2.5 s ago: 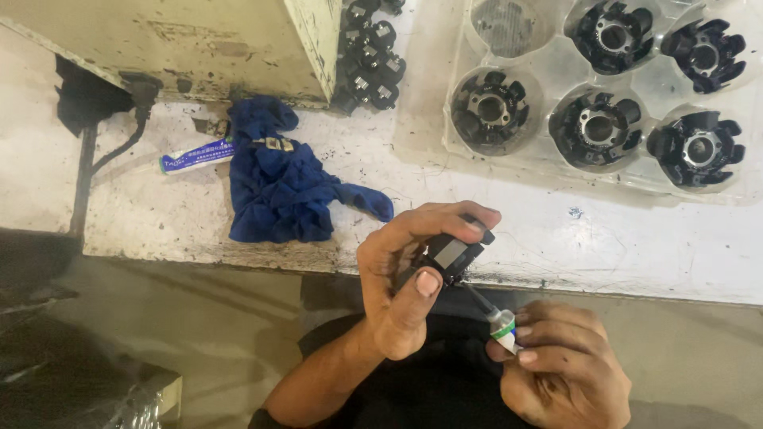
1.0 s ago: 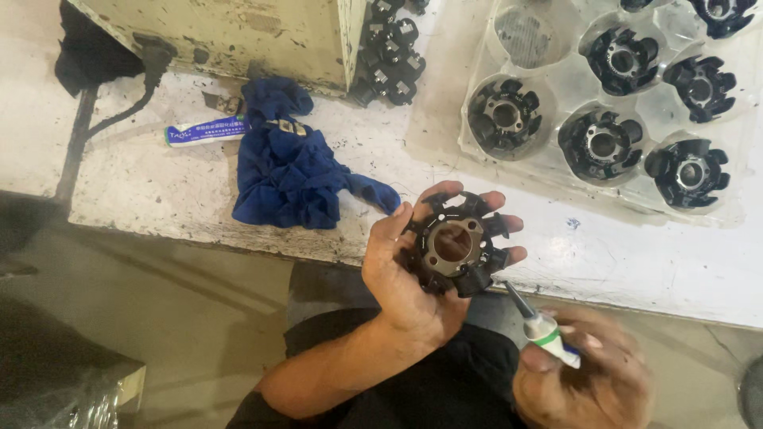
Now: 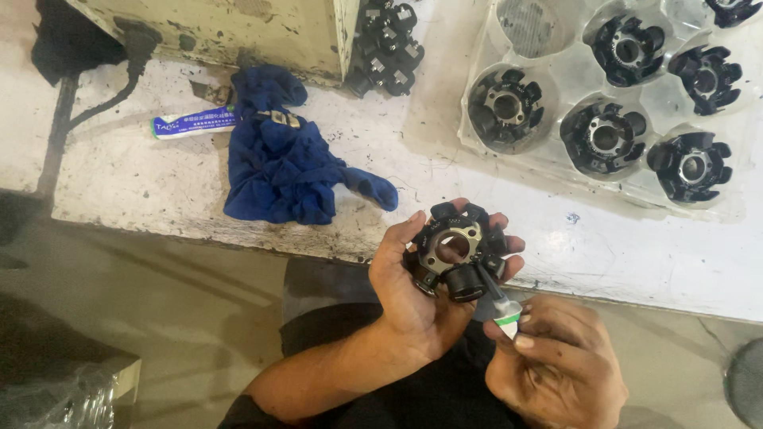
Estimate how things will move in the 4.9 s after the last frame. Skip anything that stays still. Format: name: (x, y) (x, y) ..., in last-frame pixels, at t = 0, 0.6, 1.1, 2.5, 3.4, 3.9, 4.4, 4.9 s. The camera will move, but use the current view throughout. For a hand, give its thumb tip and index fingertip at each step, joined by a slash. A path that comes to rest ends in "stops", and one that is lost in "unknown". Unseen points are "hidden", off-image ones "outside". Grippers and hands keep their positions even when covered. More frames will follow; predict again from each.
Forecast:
glue tube with grey nozzle: (507, 317) (546, 313) (526, 316) (511, 289) (494, 291) (479, 287) (489, 313) (497, 309)
black stator with metal hub: (453, 250) (447, 131) (522, 18) (529, 41) stops
left hand: (414, 215)/(465, 206) (406, 81)/(466, 92) outside (500, 304)/(495, 285) (478, 290)/(480, 279) (457, 275)/(462, 268) (469, 293)/(469, 288) (470, 275)/(480, 288)
right hand: (505, 320)/(534, 330) (526, 310)/(572, 326) (516, 318)/(553, 330) (499, 302)/(531, 272) (493, 297)/(500, 285) (488, 317)/(490, 277) (531, 347)/(498, 299) (494, 352)/(512, 352)

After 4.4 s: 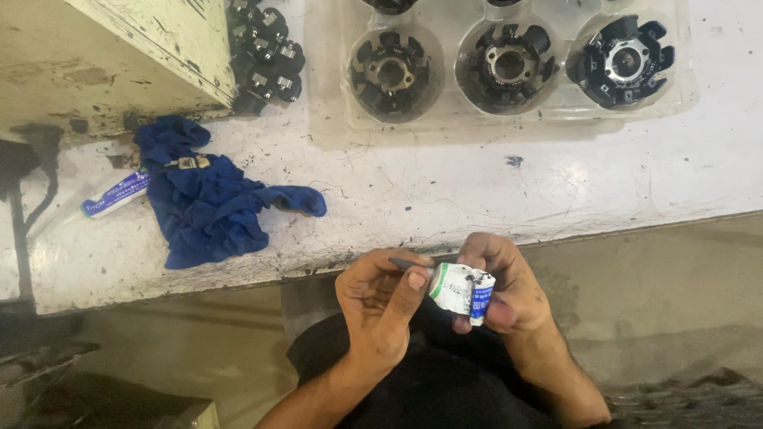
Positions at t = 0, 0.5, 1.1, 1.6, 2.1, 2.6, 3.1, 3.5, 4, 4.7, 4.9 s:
glue tube with grey nozzle: (451, 286) (447, 282) (425, 264) (433, 256) (516, 225) (590, 204) (564, 237) (487, 287) (480, 287) (484, 291) (488, 279)
black stator with metal hub: (508, 66) (508, 66) (508, 66) (508, 66) (508, 66) (505, 70) (438, 177) (409, 222) (411, 231) (393, 222) (396, 221)
left hand: (419, 273)/(422, 267) (414, 255)/(431, 264) (392, 261)/(402, 247) (412, 262)/(411, 248) (459, 241)/(432, 188) (529, 105)/(495, 68) (418, 239)/(406, 112) (370, 249)/(416, 196) (394, 244)/(436, 208) (360, 216)/(402, 190) (344, 211)/(389, 169)
right hand: (504, 310)/(465, 268) (452, 328)/(466, 324) (469, 294)/(477, 256) (459, 276)/(449, 251) (522, 233)/(521, 218) (596, 217)/(605, 212) (563, 246)/(588, 250) (488, 293)/(514, 292) (490, 288)/(501, 290) (490, 299)/(504, 298) (481, 286)/(519, 280)

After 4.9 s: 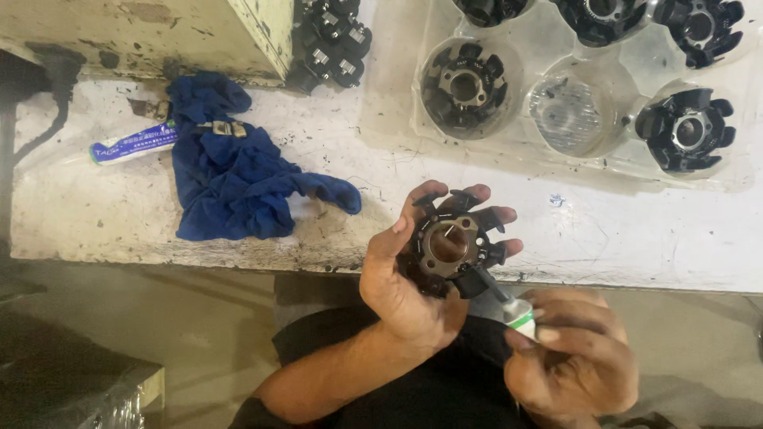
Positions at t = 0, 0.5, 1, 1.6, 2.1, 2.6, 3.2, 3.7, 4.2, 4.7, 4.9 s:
glue tube with grey nozzle: (520, 317) (517, 319) (519, 329) (599, 320) (613, 311) (588, 303) (527, 311) (510, 327) (505, 328) (501, 331) (524, 328)
black stator with metal hub: (451, 244) (457, 253) (461, 255) (518, 132) (584, 108) stops
black stator with metal hub: (601, 14) (601, 14) (601, 14) (601, 14) (620, 7) outside (471, 193) (483, 273) (479, 255) (451, 241) (451, 246)
left hand: (395, 222)/(445, 187) (413, 225)/(464, 206) (420, 223)/(471, 212) (502, 85)/(526, 76) (607, 46)/(607, 37) (668, 24)/(629, 0) (441, 219)/(473, 138) (492, 307)/(516, 242) (464, 271)/(510, 241) (445, 252)/(464, 206) (416, 227)/(453, 189)
right hand: (510, 322)/(552, 325) (505, 319)/(546, 329) (506, 334)/(544, 342) (596, 319)/(635, 335) (612, 318)/(639, 325) (577, 303)/(610, 315) (529, 310)/(560, 274) (513, 318)/(521, 300) (514, 324)/(518, 305) (507, 321)/(513, 305) (512, 309)/(534, 304)

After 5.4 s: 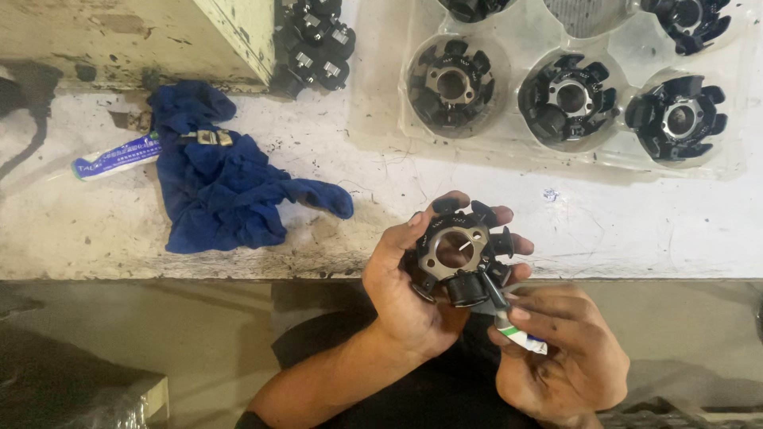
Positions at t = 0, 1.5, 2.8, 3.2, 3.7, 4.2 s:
glue tube with grey nozzle: (515, 332) (602, 362) (561, 359) (519, 355) (504, 349) (506, 354)
black stator with metal hub: (457, 251) hidden outside stops
black stator with metal hub: (678, 119) (678, 119) (532, 249) (488, 273) (484, 296) (480, 285)
right hand: (510, 313)/(528, 309) (609, 365)/(618, 354) (554, 354)/(571, 343) (514, 342)/(531, 331) (509, 342)/(511, 328) (506, 338)/(512, 332)

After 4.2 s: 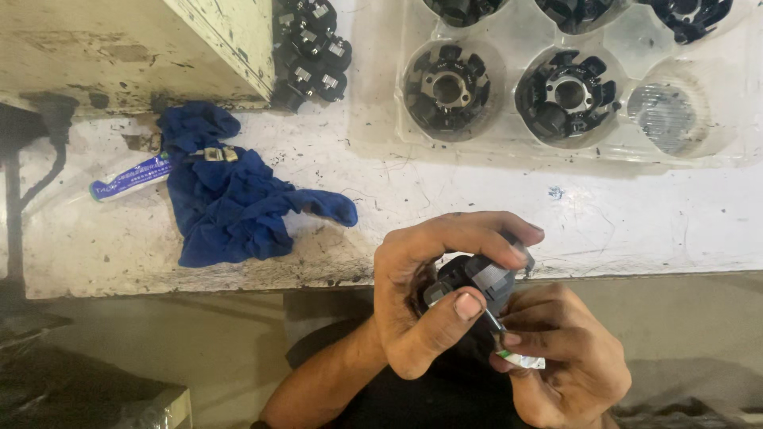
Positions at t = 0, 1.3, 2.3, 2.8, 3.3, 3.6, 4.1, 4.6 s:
glue tube with grey nozzle: (514, 355) (529, 355) (626, 348) (670, 336) (720, 343) (696, 278) (510, 341) (503, 350)
black stator with metal hub: (473, 286) (464, 268) (678, 112) stops
black stator with metal hub: (687, 12) (687, 12) hidden hidden (750, 6) (683, 274) (465, 237) (450, 272)
left hand: (468, 296)/(505, 254) (410, 219)/(477, 213) (697, 55)/(696, 49) (730, 19)/(694, 7) (754, 34)/outside (669, 334)/(622, 248) (401, 205)/(483, 173) (387, 240)/(459, 212)
right hand: (514, 339)/(519, 332) (512, 338)/(534, 335) (623, 350)/(621, 339) (684, 353)/(670, 337) (720, 353)/(724, 342) (700, 294)/(701, 279) (494, 349)/(509, 327) (485, 352)/(504, 328)

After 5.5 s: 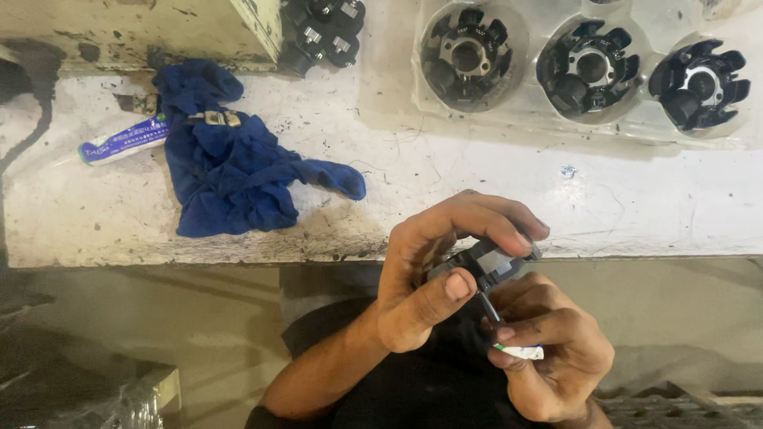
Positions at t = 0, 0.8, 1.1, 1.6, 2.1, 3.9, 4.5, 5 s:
glue tube with grey nozzle: (513, 348) (545, 347) (533, 351) (531, 347) (530, 332) (490, 259) (501, 321) (502, 326)
black stator with metal hub: (483, 265) (463, 249) (471, 256) (472, 255) (464, 246) outside stops
black stator with metal hub: hidden hidden hidden hidden hidden hidden (441, 221) (457, 270)
left hand: (459, 280)/(508, 255) (402, 210)/(468, 199) (419, 205)/(484, 197) (424, 205)/(487, 200) (408, 196)/(478, 193) outside (407, 214)/(453, 161) (442, 289)/(483, 251)
right hand: (497, 338)/(511, 334) (537, 324)/(550, 321) (527, 326)/(537, 327) (529, 321)/(529, 324) (526, 324)/(530, 320) (467, 246)/(498, 245) (486, 321)/(495, 301) (500, 319)/(496, 313)

